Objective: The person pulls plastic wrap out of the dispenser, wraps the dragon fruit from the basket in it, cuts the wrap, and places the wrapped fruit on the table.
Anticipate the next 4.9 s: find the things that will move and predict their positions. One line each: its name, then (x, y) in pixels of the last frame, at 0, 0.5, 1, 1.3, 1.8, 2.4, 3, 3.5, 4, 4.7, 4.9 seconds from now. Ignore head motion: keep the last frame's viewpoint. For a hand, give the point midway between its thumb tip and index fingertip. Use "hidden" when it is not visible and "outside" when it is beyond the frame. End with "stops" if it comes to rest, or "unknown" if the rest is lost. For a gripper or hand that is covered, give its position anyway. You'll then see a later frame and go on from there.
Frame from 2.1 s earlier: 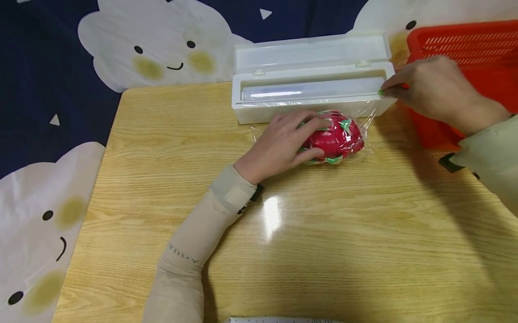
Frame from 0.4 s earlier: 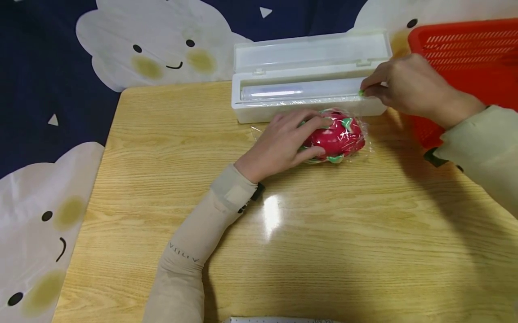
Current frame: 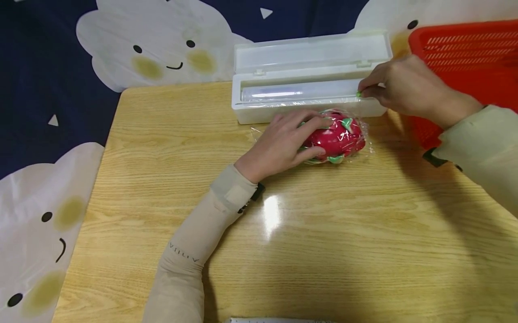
green slide cutter: (359, 95) (357, 95) (357, 96) (357, 96) (356, 96) (354, 95) (352, 96) (347, 96) (343, 96) (313, 99) (310, 100)
right hand: (366, 92) (364, 92) (363, 92) (363, 92) (362, 93) (360, 93) (358, 94) (352, 94) (348, 94) (315, 96) (313, 98)

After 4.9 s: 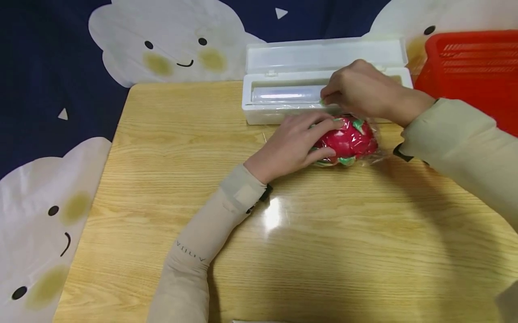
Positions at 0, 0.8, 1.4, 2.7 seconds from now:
green slide cutter: (323, 102) (309, 103) (288, 103) (278, 102)
right hand: (326, 100) (313, 103) (293, 104) (280, 103)

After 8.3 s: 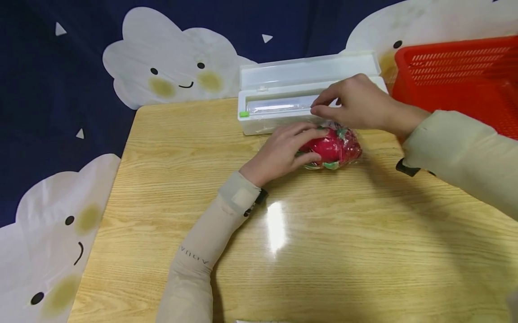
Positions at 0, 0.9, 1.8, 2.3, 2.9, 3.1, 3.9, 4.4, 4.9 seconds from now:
left hand: (326, 145) (325, 144) (325, 146) (325, 145) (325, 146) (325, 146) (325, 145) (325, 147) (311, 129)
right hand: (314, 111) (330, 117) (341, 105) (345, 103) (352, 107) (348, 111) (328, 127) (325, 132) (328, 132)

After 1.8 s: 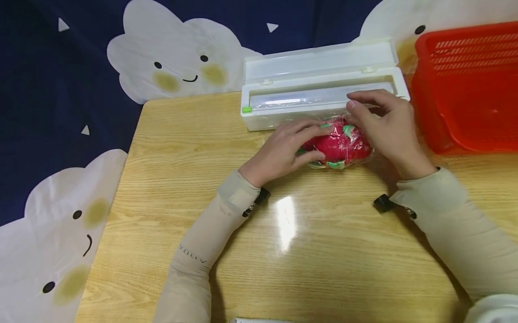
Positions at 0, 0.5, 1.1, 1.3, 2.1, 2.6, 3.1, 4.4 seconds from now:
clear plastic wrap sheet: (331, 137) (332, 138) (331, 137) (331, 139) (329, 141) (328, 141) (323, 141) (319, 140)
left hand: (331, 144) (332, 144) (331, 145) (332, 144) (332, 144) (332, 146) (317, 126) (281, 121)
right hand: (351, 100) (356, 97) (364, 102) (359, 106) (335, 123) (333, 130) stops

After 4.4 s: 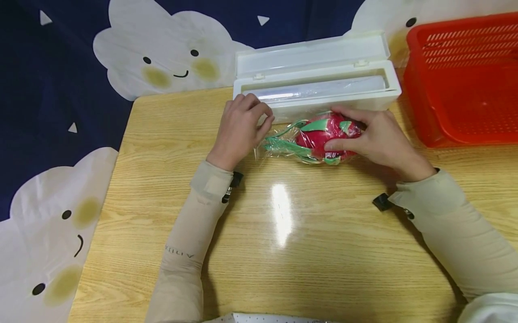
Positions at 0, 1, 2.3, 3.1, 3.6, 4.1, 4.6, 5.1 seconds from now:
red dragon fruit: (322, 138) (322, 138) (322, 138) (320, 141) (321, 141) (319, 143) (319, 145) (318, 148)
clear plastic wrap sheet: (312, 135) (314, 137) (319, 137) (317, 140) (317, 140) (316, 143) (316, 145) (316, 148)
left hand: (273, 116) (290, 124) (303, 142) (304, 144) (301, 128) (307, 138) (308, 139) (311, 138)
right hand: (329, 124) (328, 124) (328, 123) (325, 127) (326, 130) (325, 134) (324, 133) (322, 139)

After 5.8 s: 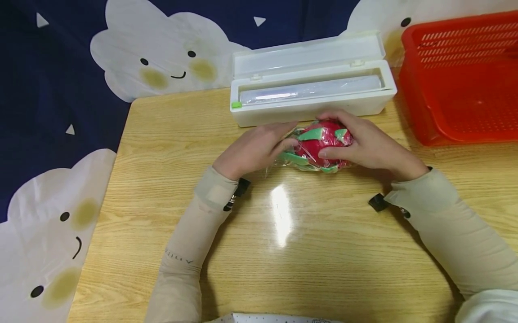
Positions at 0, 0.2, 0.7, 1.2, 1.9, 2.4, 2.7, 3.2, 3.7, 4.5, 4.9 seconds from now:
left hand: (305, 132) (300, 142) (283, 152) (280, 150) (288, 151) (311, 144) (313, 145) (314, 145) (313, 143) (310, 139) (308, 138)
right hand: (320, 136) (320, 137) (321, 137) (321, 137) (320, 137) (320, 137) (320, 138) (322, 136) (325, 130) (336, 122) (335, 121)

